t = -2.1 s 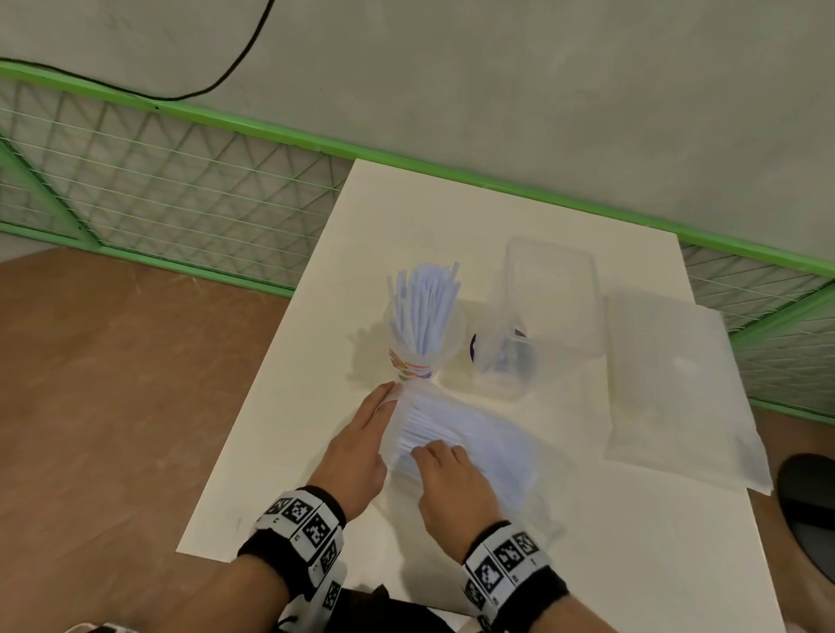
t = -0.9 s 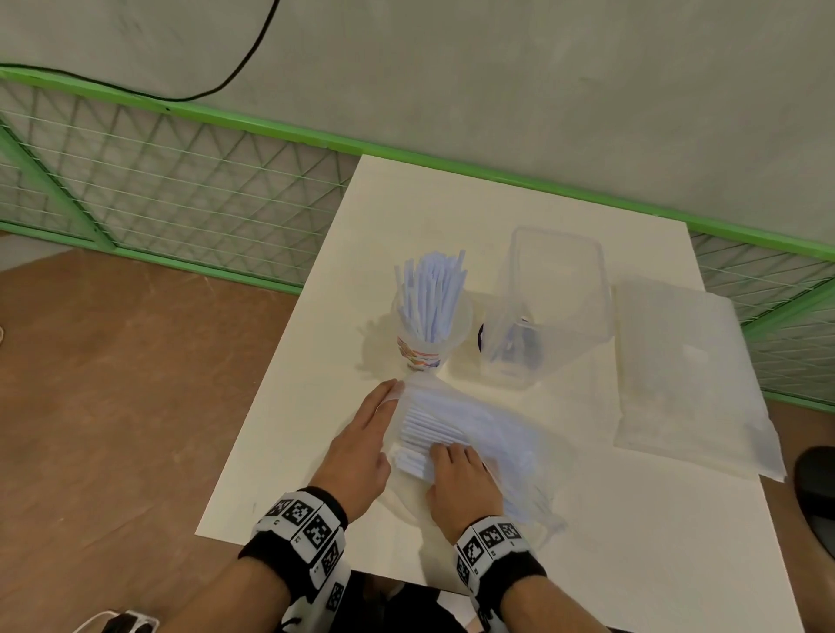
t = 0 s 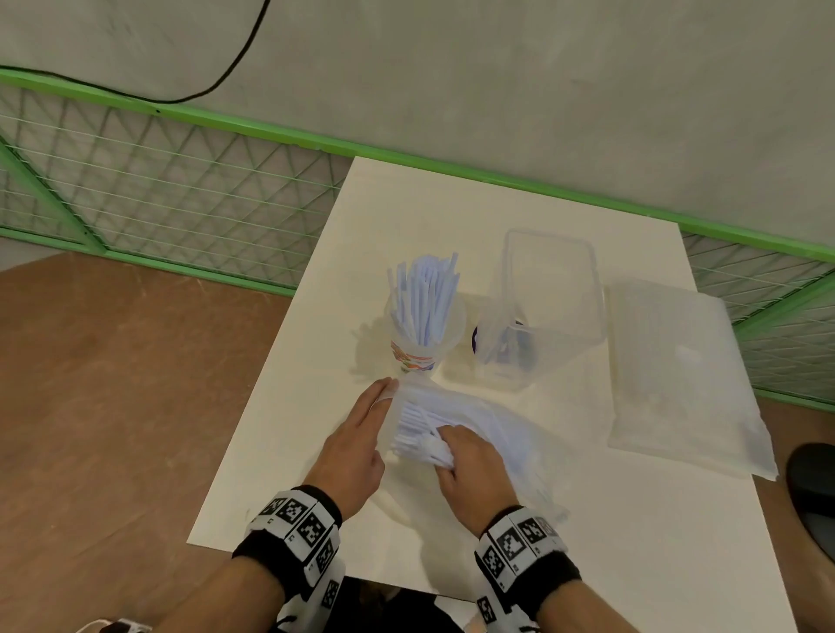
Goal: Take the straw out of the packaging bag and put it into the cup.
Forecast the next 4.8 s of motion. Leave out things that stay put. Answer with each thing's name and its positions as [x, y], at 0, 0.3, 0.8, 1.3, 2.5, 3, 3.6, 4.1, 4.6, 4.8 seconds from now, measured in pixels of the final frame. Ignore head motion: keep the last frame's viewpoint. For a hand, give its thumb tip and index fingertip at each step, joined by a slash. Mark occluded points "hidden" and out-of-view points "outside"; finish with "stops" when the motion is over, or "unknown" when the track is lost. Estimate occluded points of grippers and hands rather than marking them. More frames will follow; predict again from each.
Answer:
clear plastic bag of straws: [478, 449] [475, 449] [475, 449] [463, 455] [453, 463] [456, 459] [455, 461] [457, 462] [455, 460] [450, 458]
bunch of pale blue wrapped straws: [454, 452] [448, 471] [444, 476] [477, 445] [472, 426] [500, 262] [454, 299] [443, 302] hidden hidden
right hand: [438, 455]/[430, 446] [446, 463]/[427, 442] [423, 474]/[428, 453] [435, 432]/[441, 444] [442, 409]/[444, 423] [472, 244]/[469, 256] [470, 234]/[479, 214] [427, 271]/[470, 220] [443, 270]/[427, 253] [500, 308]/[481, 289]

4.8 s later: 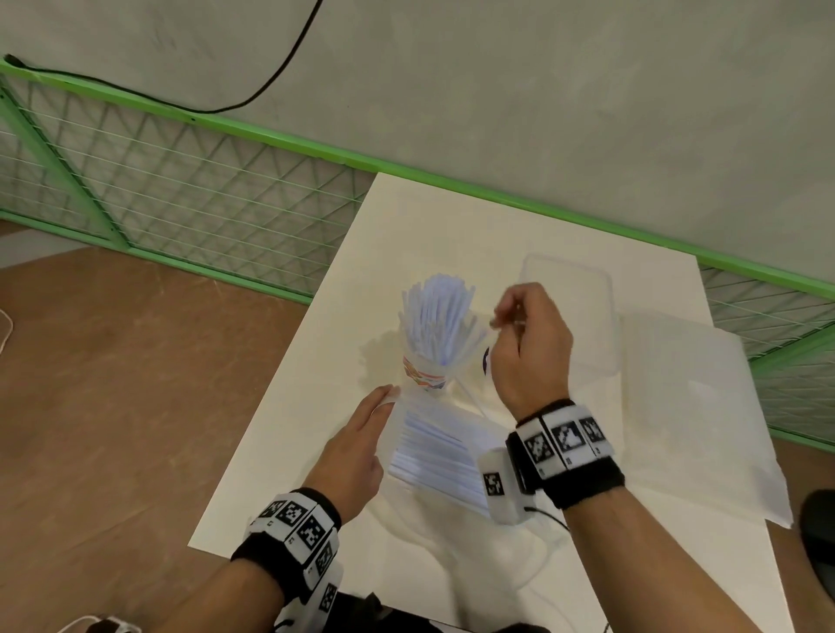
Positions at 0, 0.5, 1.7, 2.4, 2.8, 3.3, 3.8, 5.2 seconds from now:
single wrapped straw: [472, 399] [479, 405] [473, 321] hidden hidden hidden hidden hidden
left hand: [365, 464]/[399, 393] [361, 482]/[415, 416] [371, 468]/[407, 397] [366, 466]/[405, 396] [365, 464]/[402, 395] [361, 462]/[399, 392] [359, 461]/[398, 391] [389, 452]/[408, 392]
right hand: [516, 333]/[499, 313] [511, 421]/[514, 423] [494, 294]/[490, 281] [400, 339]/[443, 270] [407, 313]/[426, 266] [403, 300]/[405, 286] [413, 285]/[423, 276] [501, 551]/[491, 540]

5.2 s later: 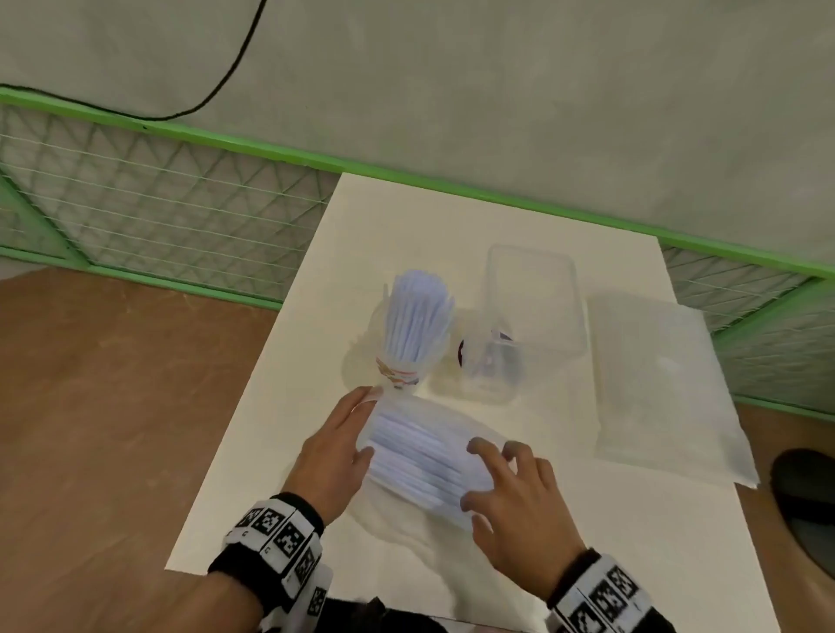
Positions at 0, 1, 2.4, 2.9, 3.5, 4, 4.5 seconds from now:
clear plastic bag of straws: [434, 465] [463, 464] [468, 461] [470, 462] [459, 457] [460, 467] [451, 465]
bunch of pale blue wrapped straws: hidden hidden hidden [462, 501] [469, 457] [502, 286] [422, 325]
left hand: [368, 452]/[382, 391] [359, 484]/[396, 407] [381, 493]/[393, 408] [383, 491]/[393, 407] [376, 486]/[391, 402] [377, 482]/[389, 398] [375, 479]/[390, 397]
right hand: [485, 540]/[474, 530] [566, 515]/[546, 451] [436, 543]/[429, 517] [421, 493]/[420, 472] [441, 449]/[450, 463] [478, 270]/[475, 287] [398, 285]/[439, 217]

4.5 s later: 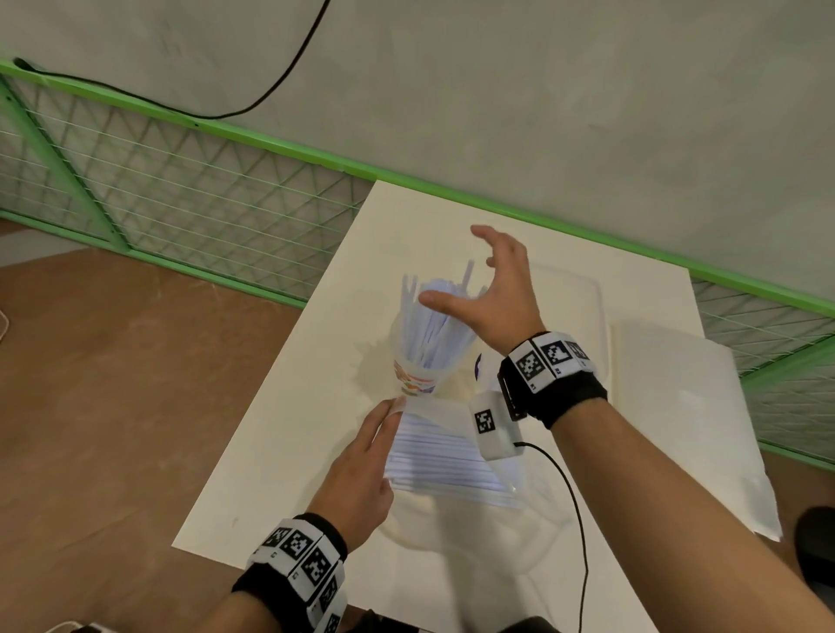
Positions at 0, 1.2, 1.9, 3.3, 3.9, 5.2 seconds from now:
clear plastic bag of straws: [459, 476] [468, 467] [468, 468] [460, 471] [454, 474] [442, 478]
bunch of pale blue wrapped straws: hidden hidden [447, 501] [449, 480] [471, 481] [465, 302]
left hand: [382, 482]/[404, 402] [376, 484]/[402, 403] [377, 483]/[403, 403] [365, 481]/[392, 398] [366, 482]/[393, 400] [359, 476]/[387, 395]
right hand: [423, 291]/[469, 230] [445, 541]/[433, 502] [438, 547]/[433, 524] [419, 477]/[428, 482] [448, 472]/[470, 504] [458, 269]/[473, 293]

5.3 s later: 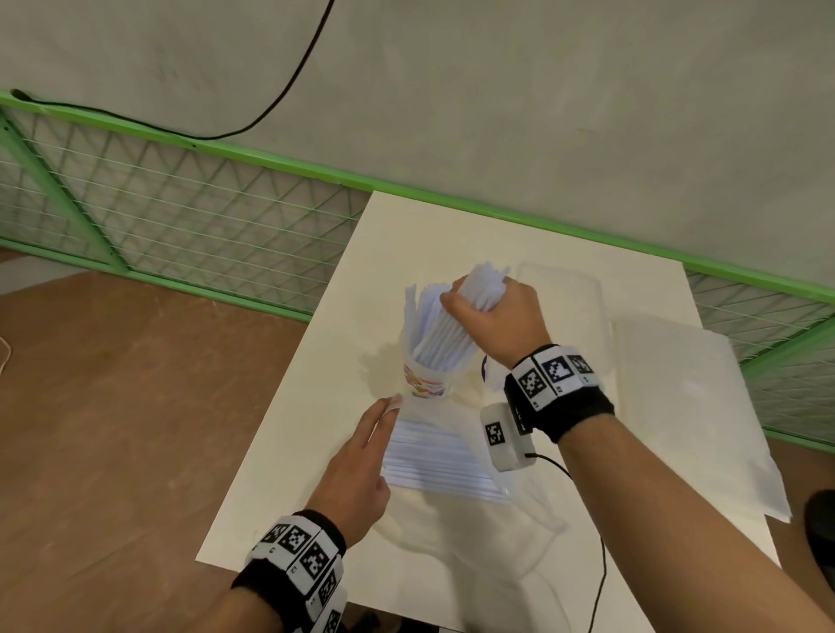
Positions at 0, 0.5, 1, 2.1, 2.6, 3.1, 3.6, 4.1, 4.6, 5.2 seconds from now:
bunch of pale blue wrapped straws: [459, 316] [443, 327] hidden hidden hidden hidden hidden hidden hidden hidden
left hand: [377, 480]/[400, 400] [376, 482]/[400, 401] [375, 479]/[398, 400] [370, 470]/[395, 392] [374, 468]/[397, 390] [373, 470]/[398, 390] [371, 469]/[394, 392] [365, 465]/[393, 391] [358, 482]/[391, 402] [356, 482]/[389, 404]
right hand: [447, 291]/[463, 305] [442, 311]/[476, 254] [442, 341]/[442, 299] [415, 323]/[401, 299] [424, 299]/[418, 275] [388, 331]/[405, 291] [419, 311]/[412, 287] [424, 310]/[415, 294] [434, 506]/[420, 477] [430, 538]/[424, 512]

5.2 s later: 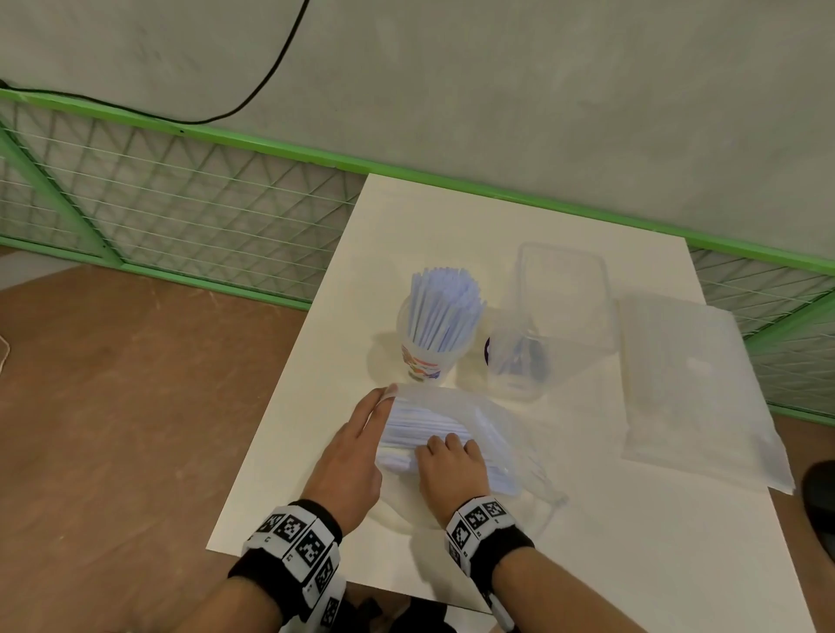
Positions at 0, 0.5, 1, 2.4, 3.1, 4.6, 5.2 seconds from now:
clear plastic bag of straws: [467, 450] [467, 451] [468, 450] [454, 449] [458, 457] [450, 456] [458, 447]
bunch of pale blue wrapped straws: hidden [451, 475] [457, 476] [494, 445] [496, 269] [450, 310] [450, 310]
right hand: [437, 520]/[431, 496] [432, 471]/[428, 460] [438, 464]/[427, 451] [465, 455]/[490, 475] [479, 259]/[485, 273] [437, 352]/[408, 350] [439, 527]/[425, 485]

